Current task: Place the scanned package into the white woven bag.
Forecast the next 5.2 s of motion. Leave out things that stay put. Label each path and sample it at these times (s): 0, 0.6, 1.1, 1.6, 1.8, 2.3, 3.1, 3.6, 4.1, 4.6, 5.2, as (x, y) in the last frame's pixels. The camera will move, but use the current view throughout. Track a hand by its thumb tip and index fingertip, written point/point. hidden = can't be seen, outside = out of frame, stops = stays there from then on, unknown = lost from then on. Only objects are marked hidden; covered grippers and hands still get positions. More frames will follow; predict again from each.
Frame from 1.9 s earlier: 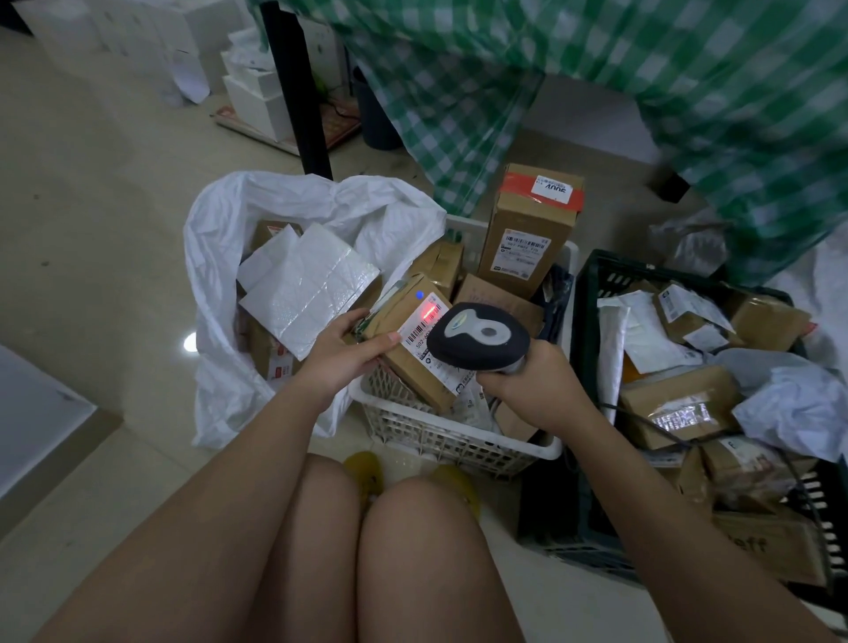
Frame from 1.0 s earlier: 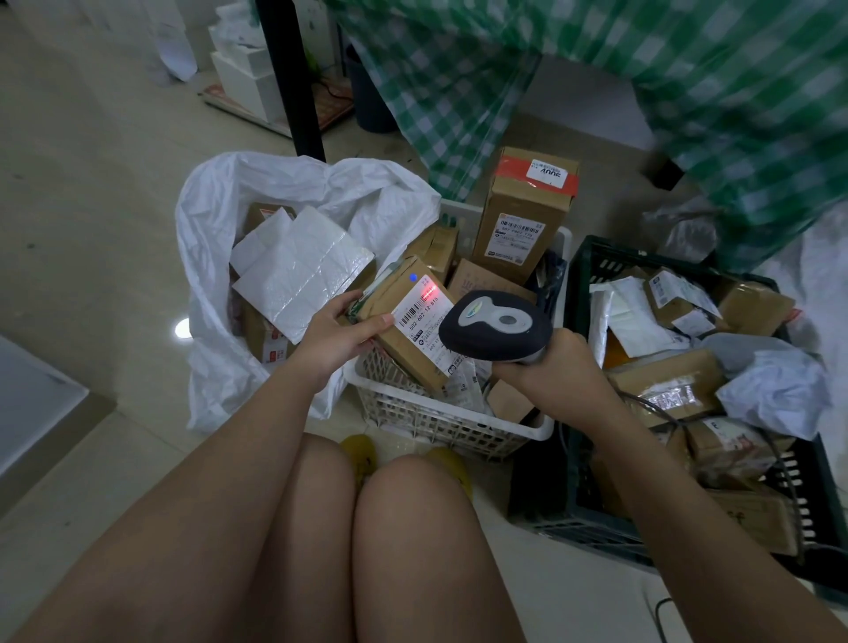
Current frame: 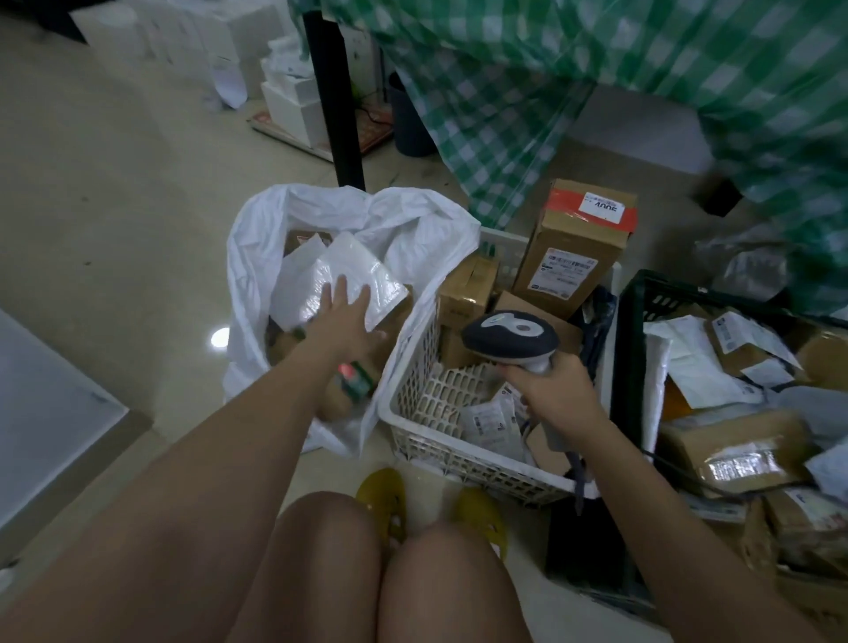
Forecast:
handheld barcode scanner: (513, 342) (592, 363) (577, 343) (576, 310) (568, 296) (526, 308) (490, 347) (489, 348) (478, 313) (457, 308) (562, 324)
small white plastic mailer: (493, 430) (505, 431) (502, 433) (479, 342) (466, 333) (442, 330) (419, 304) (415, 306) (368, 253) (345, 289) (345, 289)
left hand: (385, 330)/(363, 280) (503, 407)/(499, 395) (501, 399)/(507, 403) (439, 311)/(445, 310) (407, 313)/(415, 303) (390, 310)/(388, 308) (383, 316)/(382, 303) (381, 317)/(380, 303) (341, 275)/(359, 245) (353, 332)/(359, 299) (489, 359)/(488, 353)
right hand: (501, 364)/(512, 382) (579, 378)/(587, 392) (565, 360)/(575, 373) (549, 319)/(554, 324) (529, 305)/(544, 308) (491, 335)/(502, 339) (488, 374)/(518, 393) (489, 377)/(512, 391) (476, 342)/(501, 360) (452, 335)/(470, 346) (547, 338)/(555, 355)

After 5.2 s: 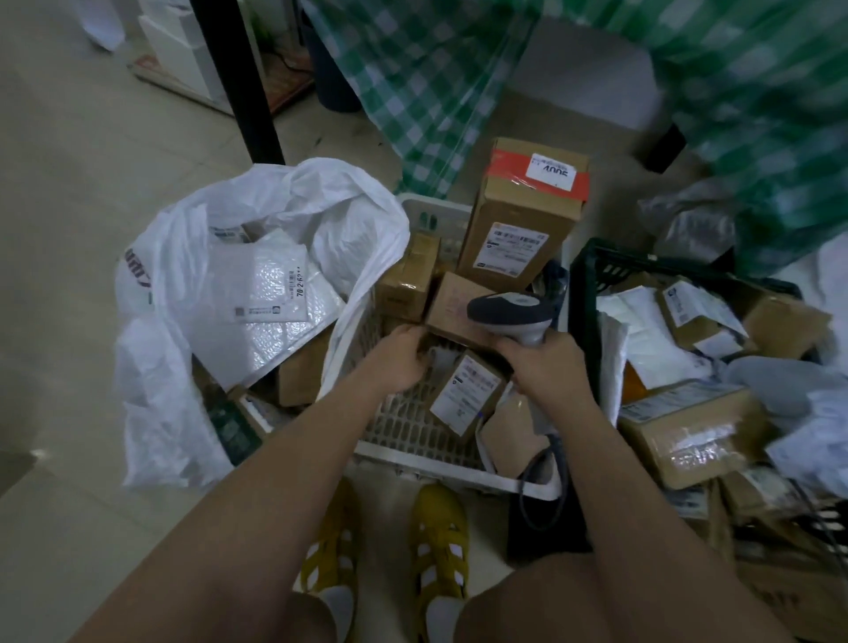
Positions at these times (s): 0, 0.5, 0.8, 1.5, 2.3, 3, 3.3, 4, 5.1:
handheld barcode scanner: (513, 316) (579, 331) (565, 329) (458, 341) (426, 346) (421, 310) (418, 293) (497, 286) (512, 300)
flat tan envelope: (513, 435) (535, 431) (517, 424) (349, 354) (348, 345) (274, 253) (342, 251) (312, 261) (312, 261)
left hand: (433, 357)/(433, 347) (566, 442)/(545, 401) (514, 403)/(510, 403) (310, 336)/(316, 323) (313, 333)/(318, 318) (260, 241)/(262, 230) (318, 264)/(336, 247) (353, 277)/(368, 254) (400, 292)/(398, 276)
right hand: (497, 334)/(507, 351) (566, 354)/(582, 375) (551, 354)/(570, 373) (446, 368)/(461, 394) (413, 379)/(436, 398) (409, 337)/(425, 362) (406, 321)/(425, 347) (476, 305)/(481, 323) (496, 321)/(502, 343)

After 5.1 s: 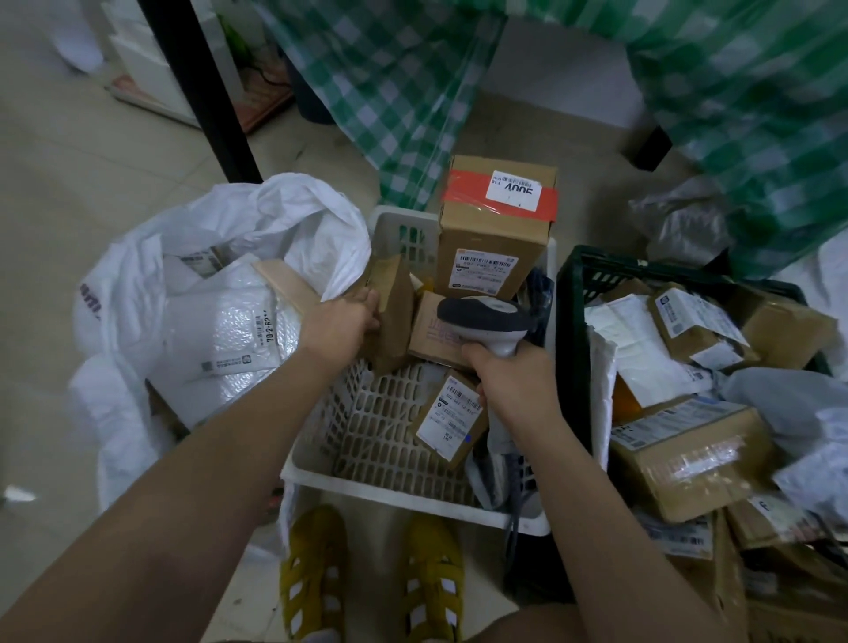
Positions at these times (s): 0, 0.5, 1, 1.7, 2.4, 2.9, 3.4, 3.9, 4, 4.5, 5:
handheld barcode scanner: (486, 322) (476, 316) (404, 327) (437, 318) (437, 316) (460, 309) (442, 309) (430, 317) (432, 313) (399, 320) (384, 345)
small brown cardboard box: (386, 312) (335, 366) (229, 387) (292, 379) (292, 365) (311, 350) (319, 430) (317, 391) (320, 384) (289, 371) (310, 380)
left hand: (372, 313)/(371, 297) (320, 342)/(325, 311) (271, 312)/(240, 305) (279, 324)/(222, 258) (296, 341)/(317, 352) (298, 348)/(292, 335) (321, 382)/(324, 351) (272, 316)/(282, 333) (285, 328)/(296, 316) (305, 355)/(260, 326) (300, 354)/(271, 334)
right hand: (469, 346)/(479, 368) (439, 330)/(453, 316) (355, 351)/(372, 328) (369, 355)/(385, 336) (381, 363)/(390, 340) (405, 348)/(408, 330) (392, 360)/(402, 345) (381, 352)/(412, 329) (387, 347)/(415, 330) (370, 362)/(388, 350) (386, 392)/(381, 363)

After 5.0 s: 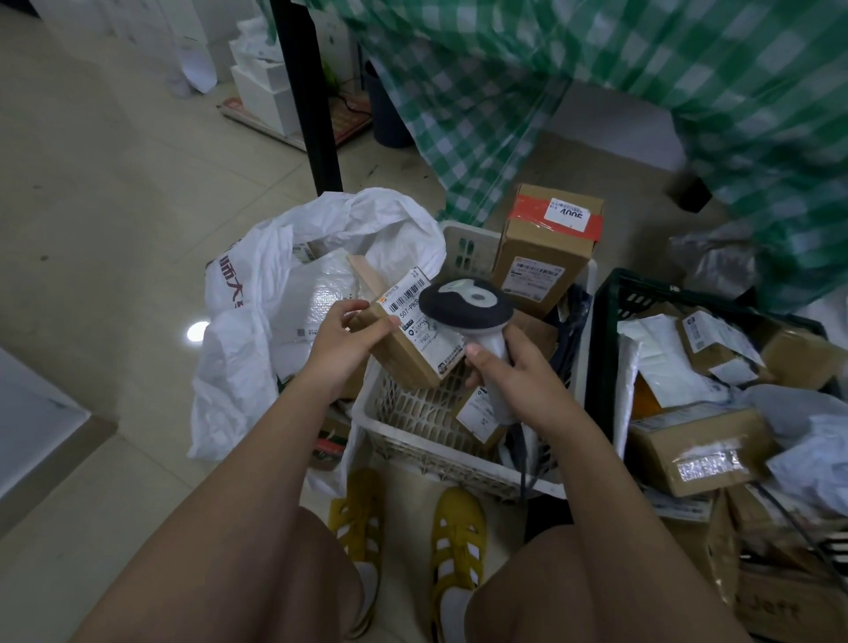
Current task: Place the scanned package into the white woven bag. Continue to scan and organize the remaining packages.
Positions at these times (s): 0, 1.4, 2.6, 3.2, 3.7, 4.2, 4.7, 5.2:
handheld barcode scanner: (468, 310) (467, 309) (389, 189) (329, 156) outside (352, 71) outside (403, 18)
small brown cardboard box: (415, 327) (398, 322) (301, 252) (263, 277) (263, 277) (263, 277) hidden hidden
white woven bag: (305, 321) (305, 321) (294, 307) (262, 326) (184, 258) (233, 287) (159, 304) (170, 326)
left hand: (398, 317)/(373, 302) (376, 318)/(356, 297) (323, 283)/(318, 243) (173, 338)/(161, 344) outside outside outside outside
right hand: (467, 342)/(463, 324) (462, 334)/(466, 337) (375, 228)/(392, 193) (313, 199)/(339, 160) (303, 49)/outside (335, 138)/(359, 84) (308, 15)/outside (369, 113)/(415, 26)

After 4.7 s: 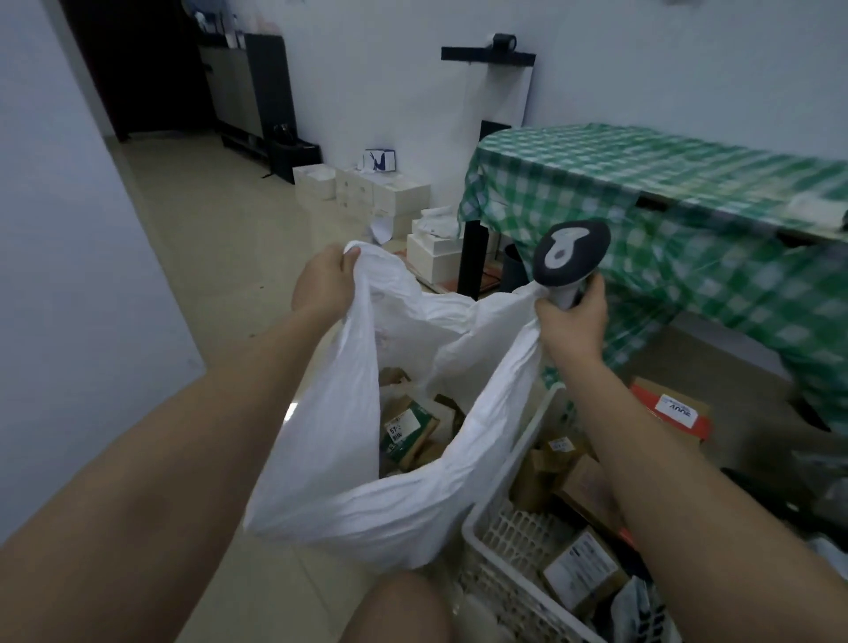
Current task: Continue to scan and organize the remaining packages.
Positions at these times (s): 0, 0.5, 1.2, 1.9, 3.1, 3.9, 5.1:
handheld barcode scanner: (570, 260) (591, 305) (616, 384) (764, 470) (845, 471) (746, 539) (700, 625)
tall cardboard box with red tape: (666, 415) (666, 415) (666, 415) (656, 431) (660, 444) (601, 558) (597, 558)
white woven bag: (404, 411) (405, 427) (435, 454) (425, 452) stops
left hand: (350, 243)/(349, 260) (309, 280)/(306, 288) (399, 381)/(406, 334) (674, 444)/(666, 407) (744, 431)/(663, 358) (627, 532)/(606, 450) (616, 539)/(581, 474)
right hand: (543, 297)/(578, 262) (562, 344)/(594, 306) (592, 414)/(614, 387) (739, 490)/(744, 488) (751, 477)/(800, 462) (698, 514)/(720, 525) (674, 642)/outside

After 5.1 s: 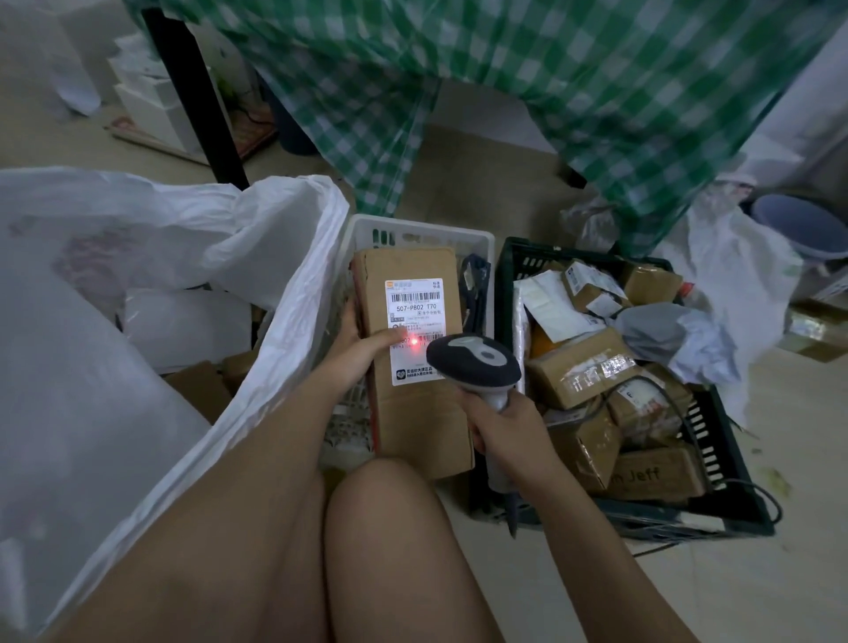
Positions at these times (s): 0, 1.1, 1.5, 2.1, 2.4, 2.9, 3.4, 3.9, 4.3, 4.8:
handheld barcode scanner: (476, 367) (551, 325) (531, 180) (339, 161) (346, 176) (337, 151) (470, 244) (471, 248) (456, 260) (469, 249)
tall cardboard box with red tape: (415, 358) (448, 329) (348, 192) (98, 160) (204, 226) (191, 330) stops
white woven bag: (146, 365) (146, 365) (146, 365) (174, 367) (191, 360) (96, 338) (142, 376) stops
pinkish-brown printed box: (416, 310) (416, 310) (416, 310) (416, 310) (416, 310) (416, 310) (416, 310) (424, 301) (414, 305) (413, 288)
left hand: (407, 332)/(367, 288) (441, 307)/(392, 242) (300, 149)/(164, 21) (68, 105)/outside (193, 219)/(70, 110) (190, 265)/(185, 232) (387, 233)/(401, 211) (412, 299)/(396, 291) (413, 304)/(384, 297) (418, 298)/(380, 277)
right hand: (459, 392)/(473, 422) (509, 349)/(518, 344) (475, 215)/(494, 195) (280, 197)/(348, 180) (317, 223)/(350, 197) (303, 195)/(339, 163) (445, 275)/(458, 264) (451, 267)/(464, 259) (437, 278)/(447, 271) (445, 270)/(454, 268)

